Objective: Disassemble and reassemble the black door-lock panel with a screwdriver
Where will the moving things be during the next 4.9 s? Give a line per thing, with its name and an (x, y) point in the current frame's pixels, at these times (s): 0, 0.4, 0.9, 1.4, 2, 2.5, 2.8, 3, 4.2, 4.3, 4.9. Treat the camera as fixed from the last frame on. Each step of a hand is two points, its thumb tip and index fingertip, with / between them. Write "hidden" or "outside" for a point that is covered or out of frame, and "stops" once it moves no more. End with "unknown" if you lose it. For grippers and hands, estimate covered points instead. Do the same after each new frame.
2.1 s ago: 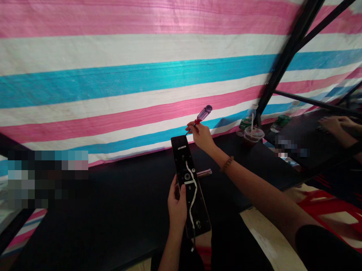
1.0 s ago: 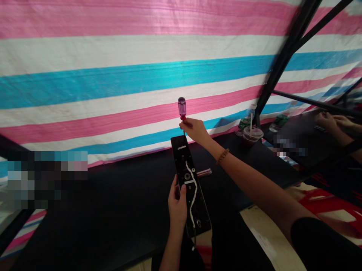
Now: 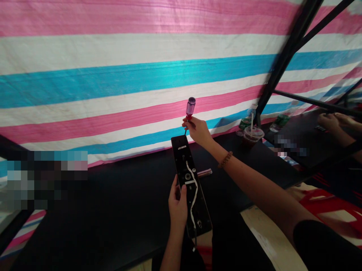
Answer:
screwdriver with purple and red handle: (189, 118) (210, 118) (219, 165) (224, 173) (219, 173) stops
black back cover plate: (191, 182) (191, 182) (191, 182) (191, 182) (190, 182) (192, 179) hidden hidden (237, 170) stops
small metal plate with hole: hidden hidden hidden hidden hidden hidden (191, 180) (190, 181) (170, 215) stops
left hand: (185, 184)/(177, 176) (178, 182)/(173, 175) (172, 188)/(171, 183) (169, 190)/(170, 189) (160, 196)/(158, 191) (181, 208)/(182, 198) (188, 183)/(186, 173) (187, 178)/(186, 173) (167, 213)/(166, 206) (167, 213)/(166, 205) (179, 212)/(176, 200)
right hand: (185, 122)/(181, 122) (200, 122)/(199, 124) (214, 161)/(211, 161) (221, 172)/(222, 177) (184, 160)/(180, 154) (191, 164)/(185, 165) unknown

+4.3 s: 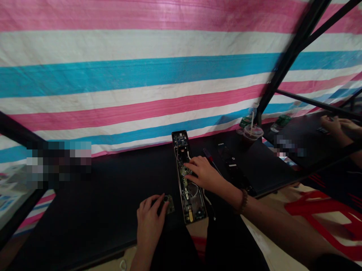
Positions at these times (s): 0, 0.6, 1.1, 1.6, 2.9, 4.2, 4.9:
white connector cable: (205, 194) (205, 194) (205, 194) (205, 194) (203, 182) (202, 174) (227, 156)
left hand: (165, 202)/(164, 195) (176, 201)/(174, 190) (187, 200)/(179, 186) (188, 200)/(178, 188) (189, 199)/(182, 187) stops
right hand: (187, 175)/(185, 167) (215, 176)/(213, 175) (176, 147)/(176, 147) (165, 149)/(163, 148) (184, 151)/(181, 145) (188, 146)/(185, 146) (219, 118)/(218, 118)

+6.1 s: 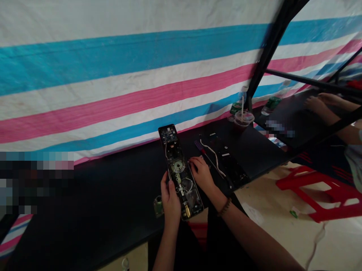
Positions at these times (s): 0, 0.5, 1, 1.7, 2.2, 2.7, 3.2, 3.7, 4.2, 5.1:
left hand: (170, 180)/(168, 173) (172, 179)/(167, 172) (178, 179)/(168, 172) stops
right hand: (192, 164)/(186, 162) (195, 165)/(191, 160) (195, 165)/(190, 159) (184, 168)/(185, 151) (181, 169)/(183, 148) (181, 171)/(182, 148) (183, 169)/(183, 152) (181, 174)/(184, 152) (181, 175)/(183, 152) (179, 170)/(182, 153)

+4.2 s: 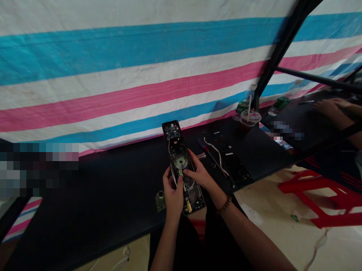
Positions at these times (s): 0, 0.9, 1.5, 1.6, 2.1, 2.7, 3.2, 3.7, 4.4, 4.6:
left hand: (181, 175)/(171, 168) (181, 175)/(171, 168) (172, 176)/(173, 169) (172, 176)/(173, 169) (172, 176)/(173, 169) (174, 177)/(173, 167) (173, 180)/(171, 166) (172, 182)/(172, 167) (186, 188)/(171, 166) (186, 186)/(171, 166)
right hand: (183, 171)/(187, 149) (182, 167)/(185, 149) (190, 160)/(187, 154) (190, 159)/(186, 155) (190, 160)/(186, 154) (194, 161)/(188, 154) (194, 162)/(188, 153) (192, 163)/(189, 154) (192, 166)/(187, 152) (192, 166)/(187, 152)

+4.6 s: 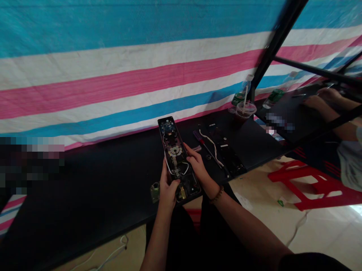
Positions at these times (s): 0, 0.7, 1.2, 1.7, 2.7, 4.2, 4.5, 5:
left hand: (181, 177)/(166, 158) (182, 177)/(166, 158) (171, 170)/(166, 158) (159, 208)/(166, 208) (166, 175)/(165, 171) (175, 171)/(165, 161) (174, 171)/(164, 162) (170, 171)/(164, 162)

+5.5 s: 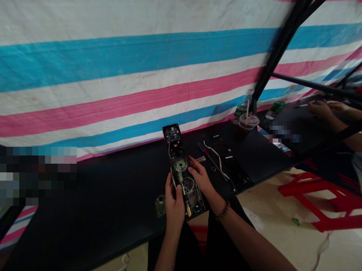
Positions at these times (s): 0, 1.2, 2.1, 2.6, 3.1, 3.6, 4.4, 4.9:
left hand: (178, 183)/(170, 174) (177, 192)/(174, 193) (178, 193)/(175, 194) (177, 193)/(174, 193) (175, 189)/(168, 180) (178, 184)/(172, 174) (181, 183)/(172, 174) (182, 183)/(172, 173)
right hand: (188, 168)/(187, 157) (191, 172)/(189, 160) (190, 170)/(188, 162) (190, 170)/(188, 163) (190, 169)/(188, 161) (189, 166)/(187, 158) (172, 157)/(170, 157) (168, 142)/(166, 142)

